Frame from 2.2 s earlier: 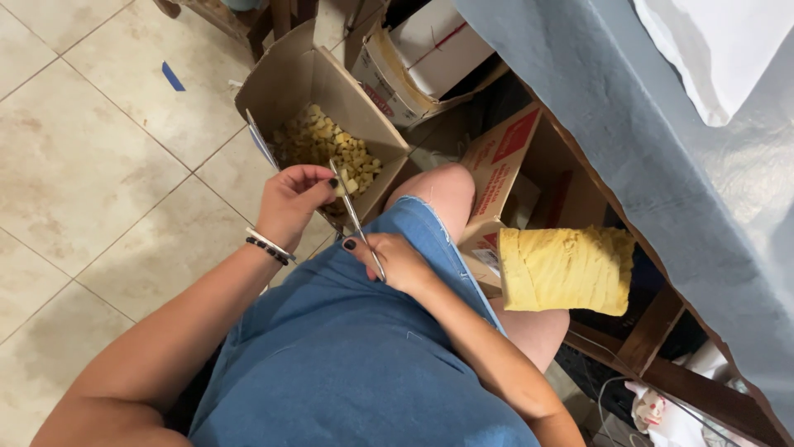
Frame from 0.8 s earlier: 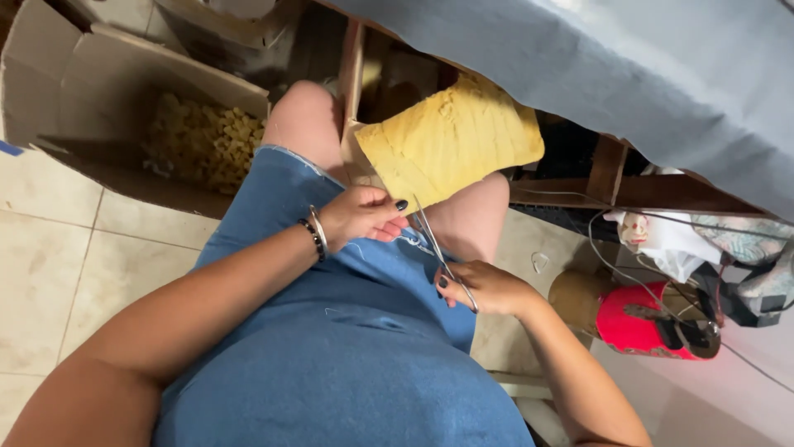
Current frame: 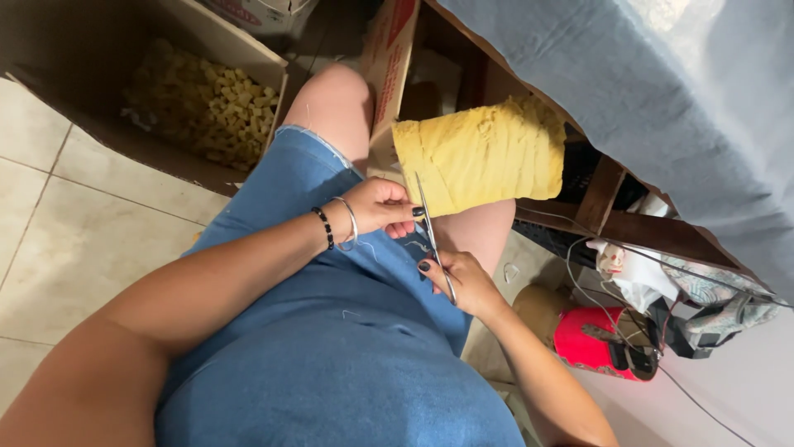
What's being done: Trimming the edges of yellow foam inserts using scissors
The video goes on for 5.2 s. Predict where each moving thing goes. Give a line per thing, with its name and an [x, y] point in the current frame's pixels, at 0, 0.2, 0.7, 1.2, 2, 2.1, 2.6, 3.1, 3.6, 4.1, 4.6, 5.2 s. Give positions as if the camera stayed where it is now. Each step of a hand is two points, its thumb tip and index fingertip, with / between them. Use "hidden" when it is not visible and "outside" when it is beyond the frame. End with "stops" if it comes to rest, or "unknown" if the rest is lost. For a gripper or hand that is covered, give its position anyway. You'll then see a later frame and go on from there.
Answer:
metal scissors: [432, 236] [433, 239] [431, 234] [427, 223] [423, 221] [422, 215] [420, 211] [419, 214] [427, 204] [415, 190] [418, 178] [234, 133]
thin yellow foam strip: hidden hidden hidden hidden hidden hidden hidden hidden [395, 204] [394, 205] [370, 166] [185, 107]
left hand: [418, 212]/[415, 217] [420, 213]/[416, 218] [411, 192]/[410, 194] [410, 194]/[409, 198] [400, 171]/[402, 172] [402, 176]/[403, 176] [400, 165]/[395, 165] [392, 170]/[393, 171] [391, 168]/[392, 171] [396, 173]/[394, 169] [350, 136]/[357, 131] [191, 155]/[190, 132]
right hand: [420, 262]/[432, 285] [421, 264]/[435, 289] [423, 261]/[431, 281] [415, 241]/[426, 264] [413, 245]/[425, 267] [414, 237]/[427, 261] [407, 229]/[427, 259] [407, 235]/[423, 261] [430, 235]/[437, 254] [404, 214]/[414, 233] [408, 228]/[411, 218] [218, 179]/[233, 177]

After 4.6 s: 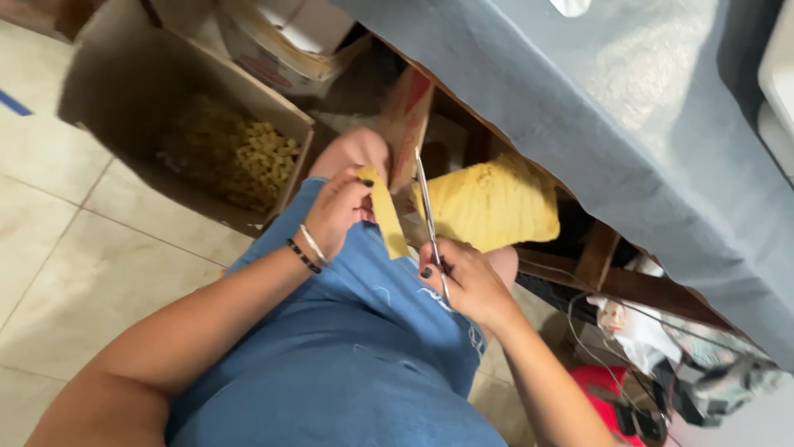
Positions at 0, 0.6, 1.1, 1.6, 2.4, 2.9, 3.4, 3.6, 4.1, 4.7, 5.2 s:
metal scissors: [431, 226] [280, 181] [281, 203] [234, 190] [235, 194] [229, 205] [229, 200] [228, 202] [223, 205] stops
thin yellow foam strip: [386, 214] [245, 159] [143, 170] [161, 173] [164, 172] [154, 165] [145, 167] [177, 168] [178, 167] [185, 163] [200, 163]
left hand: [370, 186]/[376, 183] [244, 198]/[244, 178] [159, 178]/[138, 135] [172, 180]/[157, 162] [180, 176]/[162, 156] [161, 166]/[146, 152] [151, 166]/[141, 150] [185, 168]/[175, 155] [182, 166]/[172, 154] [186, 165]/[177, 157] [192, 165]/[182, 156]
right hand: [420, 271]/[422, 261] [261, 219]/[273, 218] [274, 249]/[285, 253] [223, 219]/[240, 237] [228, 220]/[252, 244] [218, 232]/[247, 254] [223, 228]/[252, 254] [220, 230]/[250, 251] [216, 236]/[247, 254] [219, 229]/[249, 251] [215, 239]/[247, 253]

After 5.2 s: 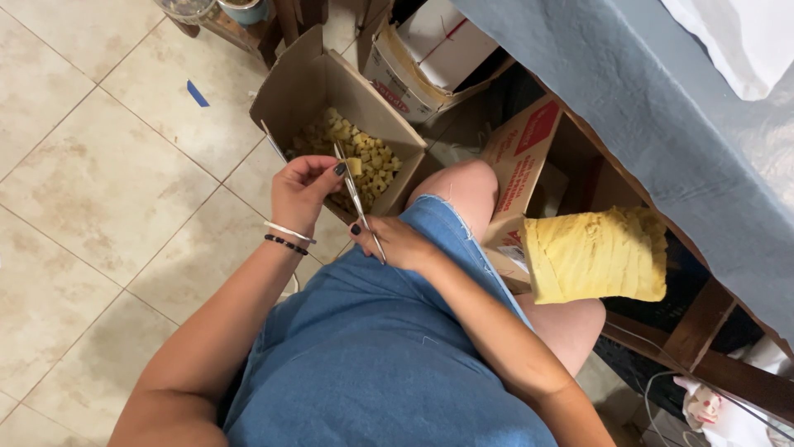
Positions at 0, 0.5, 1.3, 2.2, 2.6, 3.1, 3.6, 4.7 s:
metal scissors: [357, 205] [418, 229] [553, 346] [536, 325] [535, 309] [531, 305] [529, 289] [568, 270]
wide streaked yellow foam slab: [594, 256] [594, 256] [592, 259] [590, 257] [588, 256] [593, 254] [592, 253] [580, 189]
left hand: [342, 168]/[335, 159] [332, 153]/[309, 122] [529, 302]/[520, 301] [522, 272]/[515, 272] [523, 275]/[517, 277] [521, 248]/[513, 251] [512, 256]/[512, 251] [435, 204]/[435, 177]
right hand: [347, 231]/[365, 248] [408, 264]/[414, 279] [548, 367]/[548, 385] [523, 346]/[534, 368] [528, 322]/[529, 341] [519, 325]/[531, 346] [521, 303]/[529, 334] [540, 306]/[543, 297]

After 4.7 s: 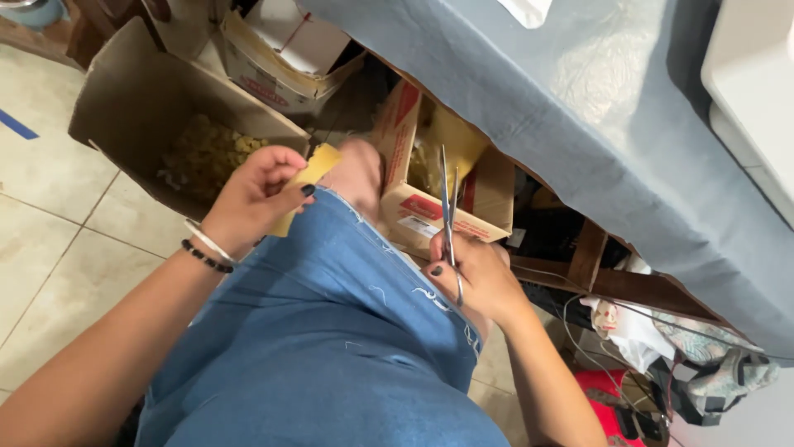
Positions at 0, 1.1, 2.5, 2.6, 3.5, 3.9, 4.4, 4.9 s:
metal scissors: [448, 227] [231, 191] [230, 205] [229, 206] [230, 200] [228, 205] stops
thin yellow foam strip: [306, 183] [163, 179] [177, 172] [184, 172] [197, 167] [181, 170] [194, 167] [193, 166]
left hand: [308, 190]/[303, 162] [165, 199]/[160, 167] [184, 184]/[161, 150] [195, 183]/[171, 152] [202, 180]/[184, 155] [181, 173]/[165, 156] [188, 169]/[177, 163] [185, 168]/[175, 158]
right hand: [428, 269]/[434, 259] [223, 208]/[255, 241] [223, 229]/[252, 247] [223, 231]/[252, 247] [222, 220]/[256, 247] [221, 233]/[252, 250] [218, 228]/[252, 246] [222, 235]/[253, 249]

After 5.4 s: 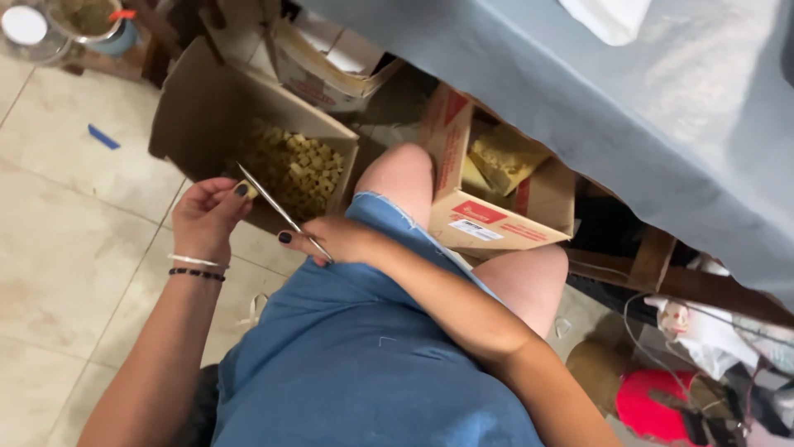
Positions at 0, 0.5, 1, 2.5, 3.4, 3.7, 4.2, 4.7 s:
metal scissors: [285, 216] [508, 278] [581, 280] [577, 284] [539, 272] [494, 295] [487, 282] [488, 277]
long thick yellow foam block: hidden [496, 168] hidden [461, 153] [479, 192] [479, 195] [481, 195] [491, 199]
left hand: [243, 189]/[230, 184] [356, 151]/[358, 138] [509, 148]/[497, 146] [410, 119]/[407, 100] [506, 250]/[501, 218] [499, 248]/[500, 214] [492, 252]/[497, 224] [497, 259]/[505, 221]
right hand: [284, 242]/[315, 257] [486, 310]/[486, 298] [564, 273]/[541, 268] [551, 284]/[534, 274] [512, 288]/[510, 279] [474, 318]/[483, 295] [468, 298]/[483, 299] [476, 292]/[485, 297]

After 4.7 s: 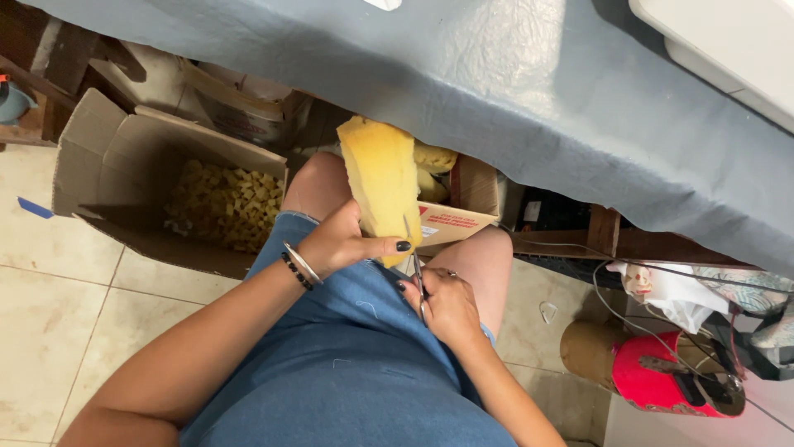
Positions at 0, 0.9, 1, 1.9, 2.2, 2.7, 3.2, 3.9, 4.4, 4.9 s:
metal scissors: [417, 269] [413, 279] [414, 279] [415, 268] [418, 268] [421, 273] [423, 269] [418, 266] [418, 264] [467, 297]
long thick yellow foam block: [382, 187] [371, 187] [377, 194] [387, 198] [388, 201] [391, 215] [399, 212] [395, 232] [397, 229] [361, 194]
left hand: [403, 247]/[409, 207] [396, 243]/[399, 213] [401, 251]/[406, 221] [405, 255]/[411, 221] [400, 249]/[400, 205] [409, 259]/[414, 226] [394, 234]/[389, 188] [405, 246]/[405, 218] [395, 238]/[387, 198] [363, 205]/[352, 177]
right hand: [405, 286]/[420, 291] [396, 308]/[415, 295] [395, 307]/[413, 292] [405, 288]/[421, 301] [406, 289]/[423, 297] [407, 287]/[426, 295] [414, 284]/[428, 296] [411, 298]/[425, 294] [413, 298]/[424, 292] [446, 317]/[459, 305]

